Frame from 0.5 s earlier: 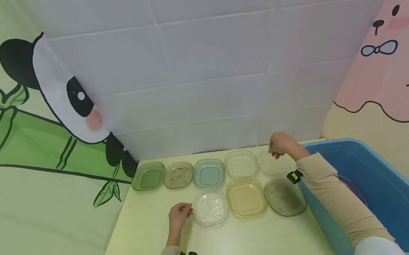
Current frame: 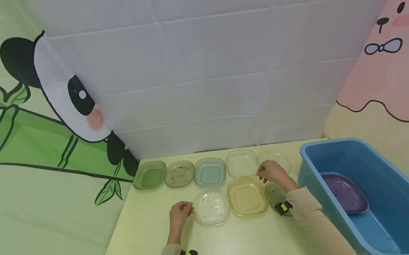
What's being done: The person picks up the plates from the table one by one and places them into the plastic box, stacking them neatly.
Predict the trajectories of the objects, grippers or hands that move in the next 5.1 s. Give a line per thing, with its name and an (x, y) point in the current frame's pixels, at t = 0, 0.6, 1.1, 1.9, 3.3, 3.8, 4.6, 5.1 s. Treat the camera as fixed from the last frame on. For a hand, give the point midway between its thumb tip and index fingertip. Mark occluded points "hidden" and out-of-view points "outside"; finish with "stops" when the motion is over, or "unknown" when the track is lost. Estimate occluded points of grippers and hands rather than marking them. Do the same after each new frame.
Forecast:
clear textured plastic plate: (211, 208) (211, 208) (211, 208) (211, 208) (213, 185) (221, 181) (240, 182) (242, 186)
left hand: (187, 203) (188, 204) (186, 204) (189, 208) (190, 188) (197, 183) (215, 183) (216, 186)
right hand: (252, 175) (253, 189) (258, 186) (264, 185) (263, 187) (262, 187) (261, 185) (256, 186)

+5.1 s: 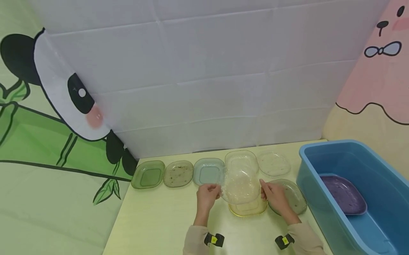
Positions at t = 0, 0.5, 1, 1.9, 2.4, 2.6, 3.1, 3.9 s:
clear textured plastic plate: (240, 186) (240, 190) (240, 187) (246, 157) (250, 144) (252, 136) (261, 126) (279, 132)
left hand: (215, 186) (215, 189) (216, 187) (207, 192) (205, 192) (205, 193) (205, 194) (203, 195)
right hand: (255, 186) (251, 192) (252, 186) (260, 161) (265, 149) (268, 142) (279, 131) (292, 137)

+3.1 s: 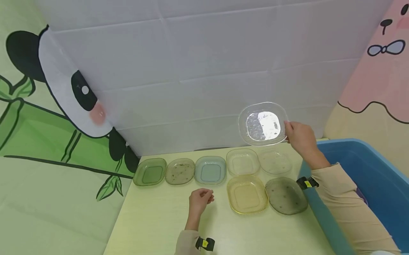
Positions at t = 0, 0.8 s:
clear textured plastic plate: (263, 124) (281, 130)
right hand: (281, 129) (294, 136)

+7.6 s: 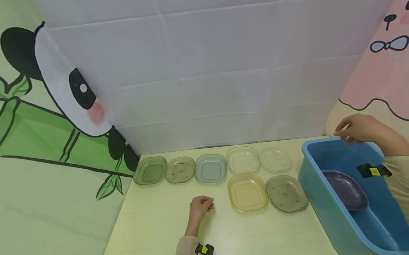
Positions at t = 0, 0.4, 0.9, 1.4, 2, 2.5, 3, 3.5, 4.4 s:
yellow transparent plate: (248, 192) (248, 192) (248, 192) (248, 192) (248, 192) (248, 192) (248, 192) (248, 193) (237, 183)
left hand: (207, 199) (208, 200) (213, 203) (215, 202) (219, 201) (221, 196) (225, 195) (225, 197) (212, 187)
right hand: (329, 134) (299, 124) (265, 125) (261, 143) (267, 170) (273, 183) (273, 185) (274, 186) (275, 188)

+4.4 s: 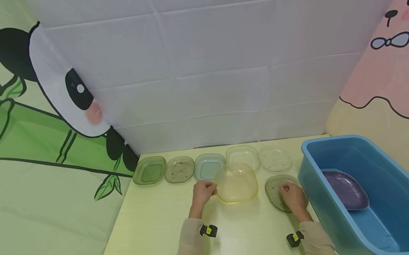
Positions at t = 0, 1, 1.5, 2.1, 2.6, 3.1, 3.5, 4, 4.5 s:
yellow transparent plate: (236, 183) (235, 177) (240, 185) (241, 187) (246, 177) (247, 154) (249, 142) (262, 133) (302, 138)
left hand: (210, 187) (208, 181) (213, 188) (215, 189) (210, 190) (209, 194) (211, 195) (211, 197) (208, 199)
right hand: (274, 187) (264, 176) (256, 178) (255, 182) (261, 174) (263, 151) (266, 137) (279, 128) (320, 134)

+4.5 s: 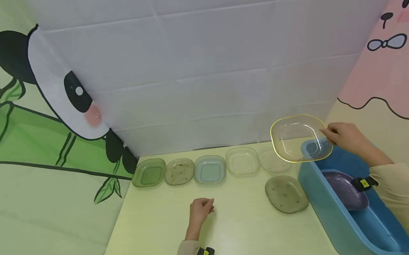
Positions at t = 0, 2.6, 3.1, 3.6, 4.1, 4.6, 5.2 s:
yellow transparent plate: (302, 139) hidden (348, 187) stops
left hand: (208, 201) (212, 205) (212, 205) (212, 203) (217, 201) (235, 189) (252, 193)

